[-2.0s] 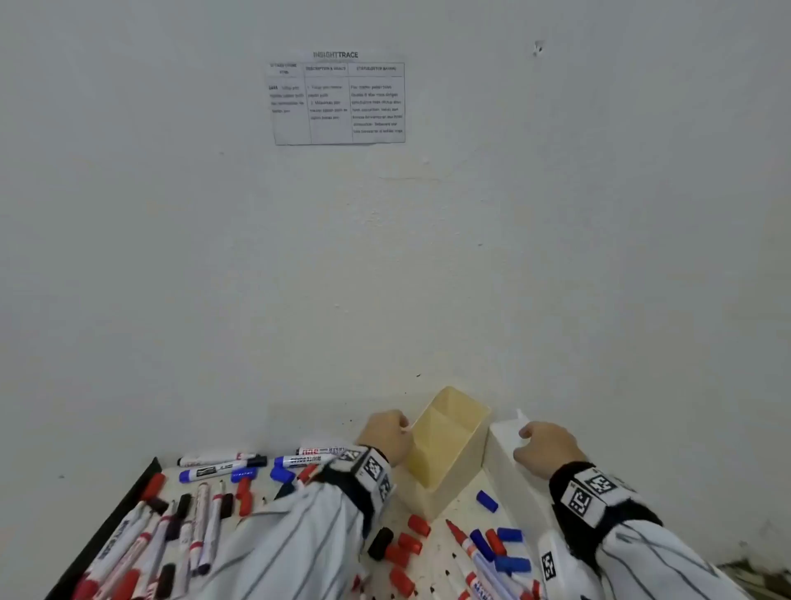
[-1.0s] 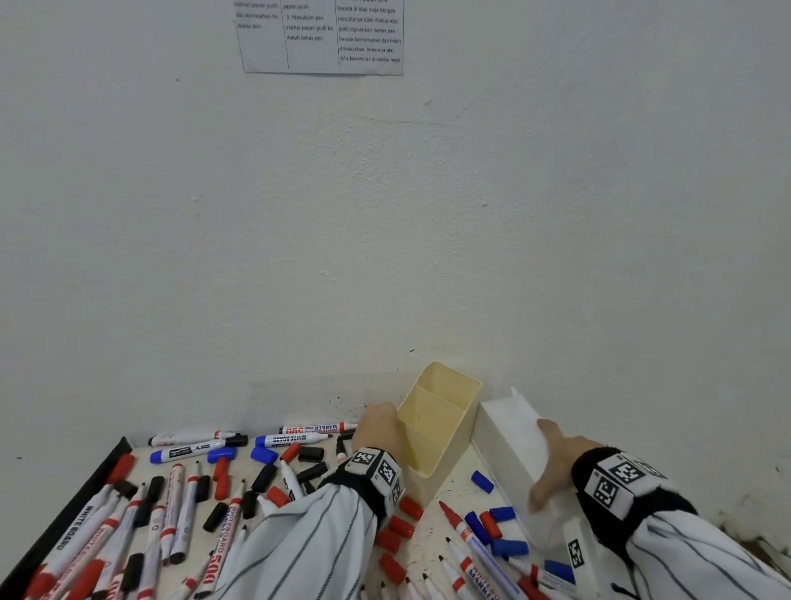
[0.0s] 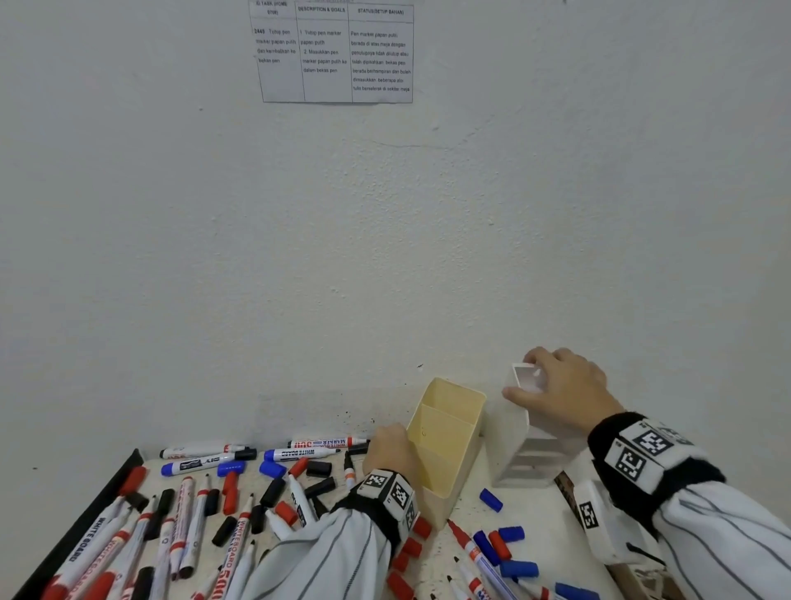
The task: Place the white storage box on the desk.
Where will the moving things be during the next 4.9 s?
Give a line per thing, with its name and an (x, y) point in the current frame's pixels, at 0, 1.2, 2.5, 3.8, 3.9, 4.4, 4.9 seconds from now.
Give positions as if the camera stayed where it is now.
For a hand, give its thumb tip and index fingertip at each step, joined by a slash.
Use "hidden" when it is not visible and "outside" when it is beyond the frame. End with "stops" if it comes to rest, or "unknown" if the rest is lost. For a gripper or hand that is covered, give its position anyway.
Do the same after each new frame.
white storage box: (529, 435) (517, 424) (523, 415) (519, 402) stops
cream storage box: (442, 448) (443, 449) (449, 447) (458, 446) stops
left hand: (399, 442)/(400, 438) (401, 445)/(402, 445) (415, 446)/(415, 444) (430, 443)/(427, 433) (428, 445)/(421, 426) (429, 446)/(427, 422) (427, 446)/(427, 422)
right hand: (502, 390)/(521, 359) (554, 408)/(548, 380) (492, 426)/(550, 383) (488, 411)/(539, 386) stops

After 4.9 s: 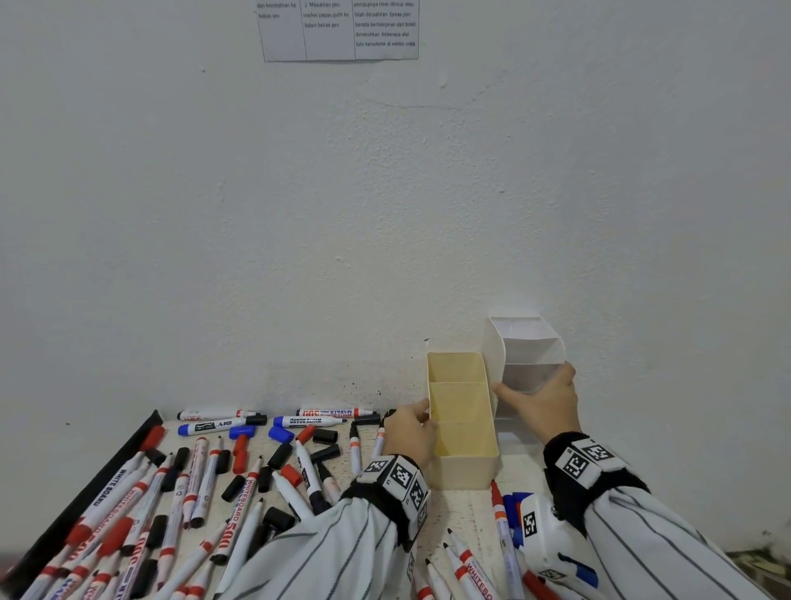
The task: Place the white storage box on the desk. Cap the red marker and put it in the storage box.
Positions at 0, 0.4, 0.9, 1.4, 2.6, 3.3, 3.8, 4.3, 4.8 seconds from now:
red marker with blue lettering: (506, 538) (506, 538) (506, 538) (506, 538) (463, 491) (408, 483) (406, 486) (425, 465) (482, 434)
red marker cap: hidden hidden hidden hidden (519, 461) (438, 460) (429, 463) (457, 419) (497, 413)
left hand: (430, 418)/(432, 395) (428, 418)/(438, 400) (429, 417)/(441, 401) (473, 473)/(474, 468) (460, 514)/(444, 500) (388, 478)/(401, 485) (401, 471)/(412, 498) (395, 479)/(395, 466) (379, 582)/(350, 542)
right hand: (495, 384)/(551, 361) (501, 385)/(556, 360) (533, 386)/(555, 370) (535, 498)/(537, 500) (528, 445)/(524, 442) (445, 435)/(444, 459) (438, 430)/(434, 464) (448, 406)/(444, 421) (485, 418)/(484, 415)

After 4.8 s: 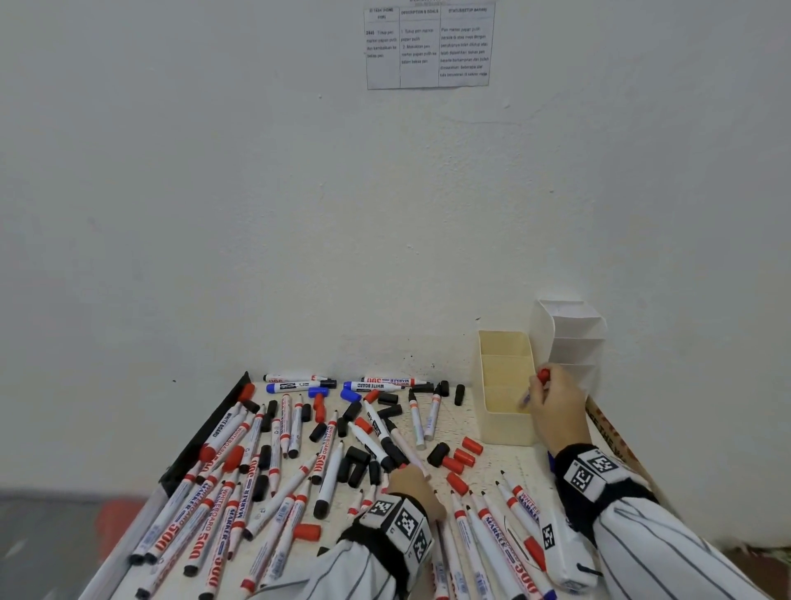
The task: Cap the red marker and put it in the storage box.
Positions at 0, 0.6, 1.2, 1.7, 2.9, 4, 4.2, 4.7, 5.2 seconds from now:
red marker with blue lettering: (530, 392) (537, 404) (535, 409) (533, 413) (533, 413) (533, 413) (533, 413) hidden hidden
red whiteboard marker: (440, 563) (433, 566) (416, 492) (401, 468) (409, 488) (434, 489) (442, 486) (510, 380) (525, 404)
red whiteboard marker: (455, 563) (455, 563) (455, 563) (455, 563) (455, 563) (455, 563) (455, 563) (455, 563) (446, 539)
red marker cap: (544, 375) (544, 396) (543, 399) (542, 401) (542, 401) (542, 401) (542, 401) hidden hidden
red marker cap: (457, 482) (457, 482) (457, 482) (454, 481) (448, 465) (457, 459) (462, 455) (525, 360) (531, 388)
left hand: (445, 502)/(417, 475) (431, 499)/(410, 475) (434, 455)/(424, 458) (417, 456)/(414, 448) (431, 474)/(426, 461) (450, 460)/(458, 486) (458, 462)/(465, 479) (459, 513)/(429, 492) (449, 487)/(437, 494)
right hand: (534, 377)/(533, 376) (539, 402)/(541, 388) (509, 396)/(511, 392) (450, 476)/(463, 464) (448, 467)/(440, 459) (455, 422)/(459, 463) (457, 424)/(465, 460) (517, 358)/(516, 362) (529, 393)/(530, 382)

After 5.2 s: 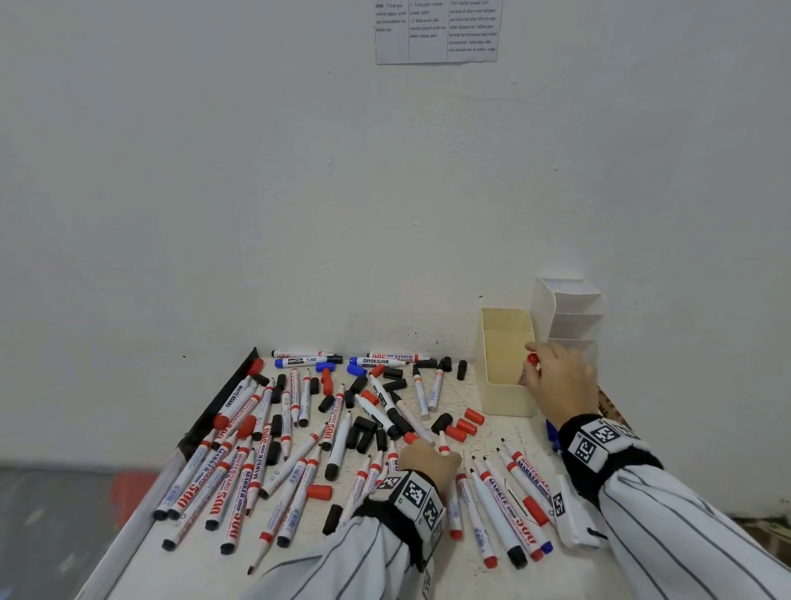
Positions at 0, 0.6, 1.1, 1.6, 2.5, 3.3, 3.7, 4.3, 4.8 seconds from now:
red whiteboard marker: (528, 371) (525, 374) (515, 346) (509, 336) (517, 351) stops
red whiteboard marker: (451, 495) (422, 452) (426, 443) (419, 430) (416, 429) (421, 425) (411, 427) (388, 418) (389, 430)
red marker cap: (533, 359) (531, 364) (538, 322) (524, 326) (529, 340) (525, 346) stops
left hand: (453, 451)/(442, 459) (432, 422)/(421, 430) (437, 416)/(425, 419) (431, 410)/(420, 412) (430, 406)/(419, 412) (428, 410)/(423, 414) (421, 410)/(414, 415) (401, 414)/(397, 419) (402, 436)/(398, 421)
right hand: (530, 365)/(531, 354) (531, 369)/(530, 355) (544, 322)/(533, 313) (539, 331)/(523, 324) (543, 344)/(527, 336) (539, 355)/(524, 335) (502, 355)/(492, 354) (454, 430)/(457, 425) (456, 426)/(464, 422)

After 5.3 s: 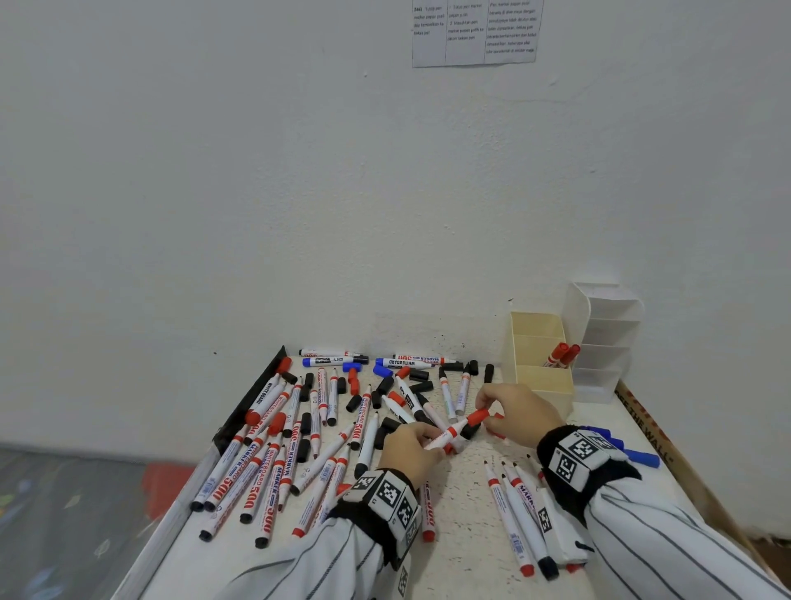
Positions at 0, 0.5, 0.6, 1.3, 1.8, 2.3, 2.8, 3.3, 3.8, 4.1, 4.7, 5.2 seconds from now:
red whiteboard marker: (441, 439) (441, 443) (440, 444) (461, 444) (480, 446) (495, 445) (549, 337) (549, 354) (545, 359) stops
red whiteboard marker: (509, 522) (509, 522) (509, 522) (509, 522) (509, 522) (509, 522) (509, 522) (470, 464) (423, 412) (398, 424) (398, 441) (414, 441)
red marker cap: (477, 417) (477, 421) (476, 421) (485, 430) (495, 428) (509, 414) (568, 317) (557, 346) (551, 350) stops
red marker cap: (442, 443) (442, 443) (442, 443) (442, 443) (442, 443) (442, 443) (442, 443) (442, 443) (442, 443) (441, 443) (450, 425) (454, 409)
left hand: (446, 445)/(444, 430) (445, 444)/(442, 432) (444, 445)/(444, 434) (471, 437)/(473, 450) (484, 430)/(492, 458) (507, 428)/(510, 440) (505, 493)/(483, 488) (478, 427)/(466, 440) (429, 404)/(422, 411) (406, 420)/(401, 422) (407, 448)/(402, 437) (419, 444)/(415, 434)
right hand: (484, 415)/(477, 409) (481, 421)/(473, 416) (480, 422)/(473, 416) (481, 396)/(498, 435) (491, 394)/(499, 429) (499, 388)/(512, 417) (563, 315)/(559, 314) (554, 345)/(555, 345) (479, 394)/(474, 394) (440, 446)/(432, 428) (444, 423)/(444, 417) (453, 408)/(437, 395)

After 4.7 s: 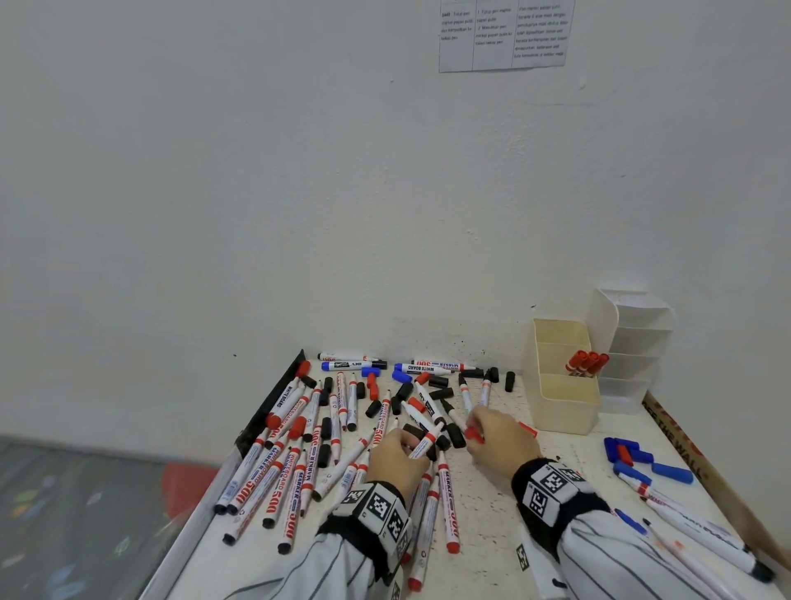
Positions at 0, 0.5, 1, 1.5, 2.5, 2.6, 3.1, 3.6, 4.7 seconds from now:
red whiteboard marker: (420, 449) (437, 450) (438, 452) (440, 451) (478, 461) (483, 460) (486, 458) (513, 401) (557, 368)
red whiteboard marker: (447, 502) (447, 502) (447, 502) (447, 502) (447, 502) (447, 502) (447, 502) (447, 502) (455, 465)
red marker cap: (473, 434) (478, 418) (479, 429) (481, 421) (498, 449) (498, 448) (499, 439) (537, 370) (567, 360)
left hand: (430, 456)/(424, 445) (442, 453)/(437, 442) (442, 457)/(439, 445) (442, 455)/(441, 442) (484, 455)/(484, 468) (487, 453)/(492, 472) (497, 437)/(494, 473) (453, 449)/(453, 454) (454, 482)/(435, 456)
right hand: (467, 432)/(467, 426) (477, 416)/(460, 403) (478, 431)/(458, 419) (479, 422)/(480, 418) (495, 420)/(506, 457) (496, 419)/(507, 453) (495, 409)/(502, 442) (534, 347)/(530, 363) (579, 363)/(574, 345)

